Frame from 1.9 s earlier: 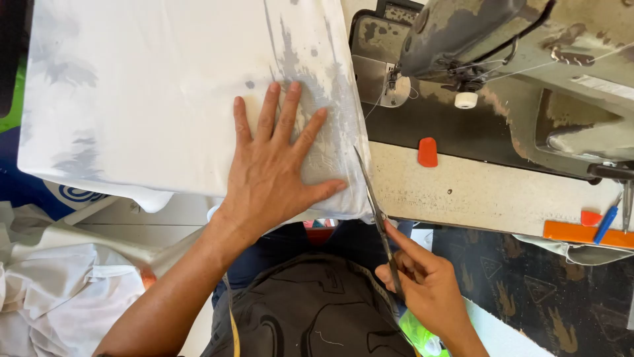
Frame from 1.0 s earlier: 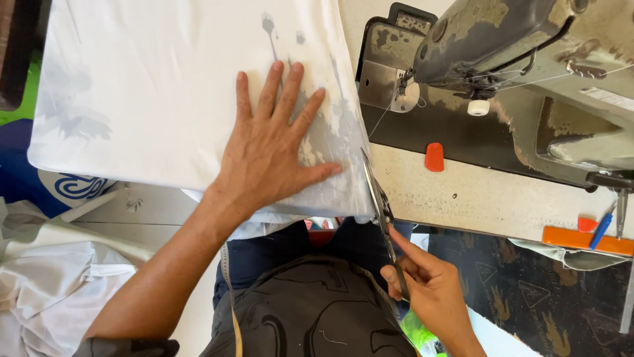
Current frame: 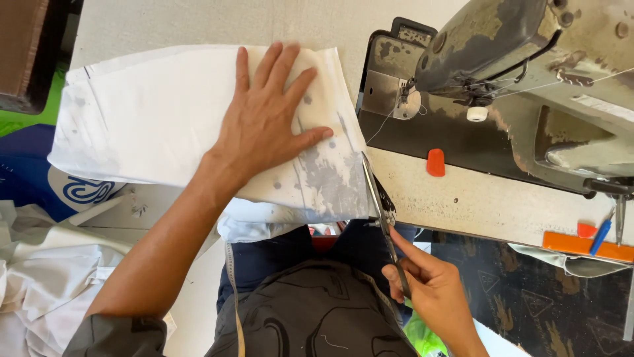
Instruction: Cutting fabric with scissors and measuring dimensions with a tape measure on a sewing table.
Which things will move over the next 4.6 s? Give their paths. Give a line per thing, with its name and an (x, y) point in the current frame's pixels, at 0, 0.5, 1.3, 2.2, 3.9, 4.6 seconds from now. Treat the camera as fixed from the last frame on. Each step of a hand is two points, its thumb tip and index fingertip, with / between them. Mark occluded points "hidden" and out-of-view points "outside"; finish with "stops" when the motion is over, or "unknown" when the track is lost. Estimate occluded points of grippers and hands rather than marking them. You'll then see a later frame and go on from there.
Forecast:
white shirt with grey print: (203, 129) (213, 139) (228, 155) (236, 164) (441, 196) (288, 192)
large metal tailor scissors: (383, 220) (383, 220) (375, 211) (371, 201) hidden (506, 176)
left hand: (333, 131)/(313, 70) (342, 163)/(328, 93) (348, 202)/(337, 133) (346, 216)/(338, 147) (39, 117)/outside (292, 164)/(283, 132)
right hand: (385, 270)/(391, 226) (386, 272)/(393, 227) (374, 258)/(383, 214) (373, 243)/(377, 202) (605, 241)/(589, 209) (390, 217)/(401, 200)

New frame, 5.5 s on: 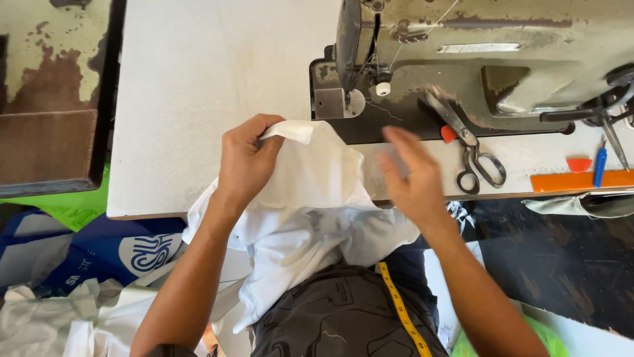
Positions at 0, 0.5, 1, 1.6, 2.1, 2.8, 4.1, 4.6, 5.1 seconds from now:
white shirt with grey print: (302, 203) (315, 234) (328, 250) (323, 205) (329, 205) (319, 202) (318, 206) (315, 216) (325, 212)
yellow tape measure: (401, 309) (401, 309) (401, 309) (401, 309) hidden hidden outside (210, 313) (259, 278)
left hand: (279, 135)/(289, 127) (260, 176)/(270, 180) (158, 175)/(159, 171) (342, 142)/(346, 141) (321, 148)/(317, 142) (270, 149)/(259, 156) (222, 307)/(230, 306) (138, 252)/(147, 245) (342, 151)/(342, 156)
right hand: (381, 154)/(385, 128) (389, 180)/(394, 170) (476, 128)/(501, 135) (354, 148)/(355, 150) (374, 136)/(373, 137) (365, 140)/(377, 145) (354, 162)/(353, 146) (357, 161)/(354, 145) (363, 162)/(364, 144)

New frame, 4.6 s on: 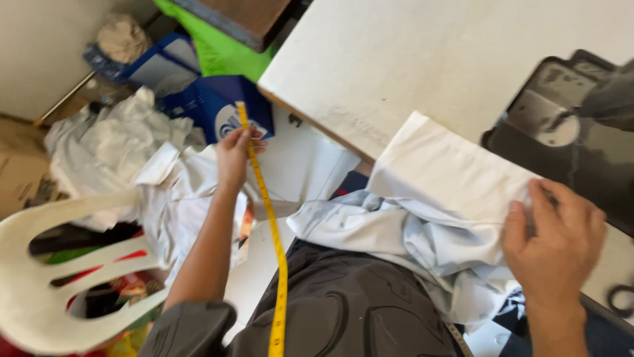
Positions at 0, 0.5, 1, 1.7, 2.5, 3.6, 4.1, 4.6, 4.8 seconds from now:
white shirt with grey print: (426, 218) (448, 226) (452, 217) (428, 202) (437, 198) (433, 203) (422, 205) (455, 194) (456, 197)
yellow tape measure: (272, 223) (350, 222) (374, 204) (453, 149) (448, 153) (463, 151) (465, 152) (465, 149) (464, 146)
left hand: (249, 132)/(257, 131) (517, 183)/(507, 185) (511, 168)/(497, 173) (414, 108)/(411, 109) (414, 114)/(424, 112) (413, 109)/(422, 111) (421, 116)/(420, 109) (424, 113)/(429, 112) (427, 116)/(432, 114)
right hand: (520, 202)/(530, 185) (527, 208)/(544, 191) (531, 206)/(542, 183) (534, 204)/(535, 180) (536, 207)/(544, 179) (535, 206)/(543, 182) (535, 204)/(545, 180) (540, 212)/(564, 194) (538, 207)/(559, 189)

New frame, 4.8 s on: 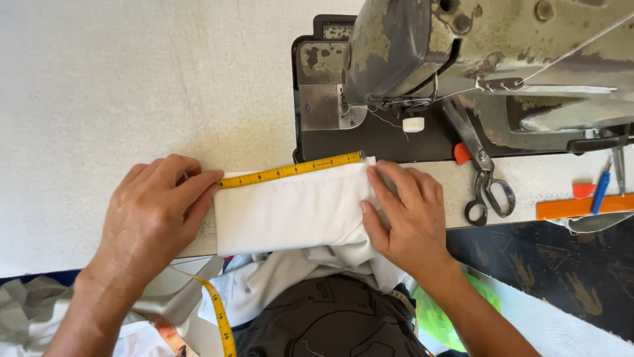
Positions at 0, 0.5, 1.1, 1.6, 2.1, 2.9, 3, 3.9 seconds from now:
white shirt with grey print: (297, 243) (328, 241) (340, 240) (341, 244) (329, 244) (292, 240) (293, 240) (265, 227)
yellow tape measure: (277, 173) (242, 177) (251, 152) (261, 181) (236, 190) (239, 194) (237, 193) (261, 185)
left hand: (212, 184)/(216, 177) (342, 154)/(340, 144) (343, 152)/(335, 154) (350, 171)/(347, 171) (320, 176)/(320, 173) (193, 187)/(201, 186) (192, 186)/(201, 184) (350, 214)/(364, 181)
right hand: (365, 202)/(369, 174) (367, 198)/(374, 166) (374, 199)/(379, 168) (371, 199)/(381, 162) (370, 198)/(369, 165) (364, 198)/(358, 166) (363, 198)/(357, 167) (366, 203)/(363, 163)

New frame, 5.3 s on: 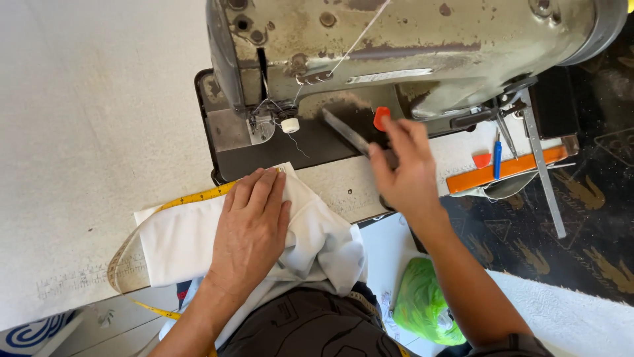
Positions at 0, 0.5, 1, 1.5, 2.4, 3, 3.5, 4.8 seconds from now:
white shirt with grey print: (297, 238) (290, 248) (284, 251) (276, 252) (270, 256) (248, 247) (248, 240) (254, 246)
yellow tape measure: (193, 197) (144, 207) (132, 200) (126, 195) (45, 228) stops
orange tailor's chalk: (381, 118) (379, 120) (301, 158) (294, 156) (308, 116) stops
left hand: (287, 202)/(283, 174) (286, 202)/(280, 174) (285, 201)/(281, 172) (285, 199)/(278, 169) (280, 176)/(274, 167) (255, 169)/(248, 162) (252, 168)/(247, 164) (271, 198)/(260, 162)
right hand: (375, 147)/(384, 118) (375, 133)/(386, 106) (296, 163)/(300, 162) (288, 158)/(293, 160) (288, 196)/(283, 173) (259, 128)/(263, 128) (266, 169)/(260, 157) (270, 154)/(267, 142)

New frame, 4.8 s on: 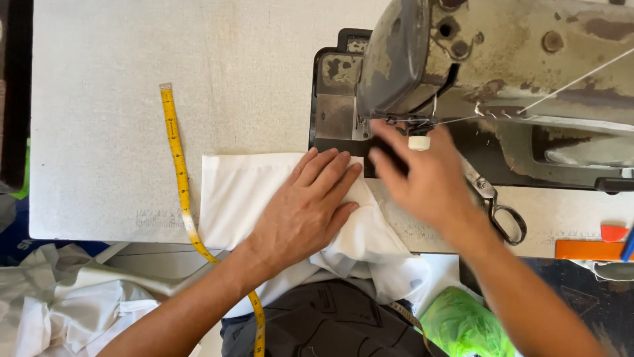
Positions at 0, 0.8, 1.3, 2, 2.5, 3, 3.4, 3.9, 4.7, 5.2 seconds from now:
white shirt with grey print: (327, 248) (317, 226) (315, 223) (319, 230) (323, 231) (316, 234) (300, 203) (300, 217) (288, 203) (284, 219)
left hand: (357, 204)/(358, 165) (357, 168)/(360, 131) (361, 163)/(366, 130) (356, 166)/(368, 138) (355, 166)/(366, 140) (309, 218)/(291, 162) (366, 230)/(372, 201) (343, 212)/(357, 184) (333, 179)/(351, 145) (332, 192)/(345, 152)
right hand: (370, 159)/(371, 145) (379, 118)/(377, 119) (394, 115)/(390, 111) (586, 167)/(568, 167) (446, 197)/(443, 183) (387, 225)/(379, 197) (384, 225)/(376, 195) (367, 213)/(368, 176) (416, 191)/(428, 163) (576, 214)/(566, 210)

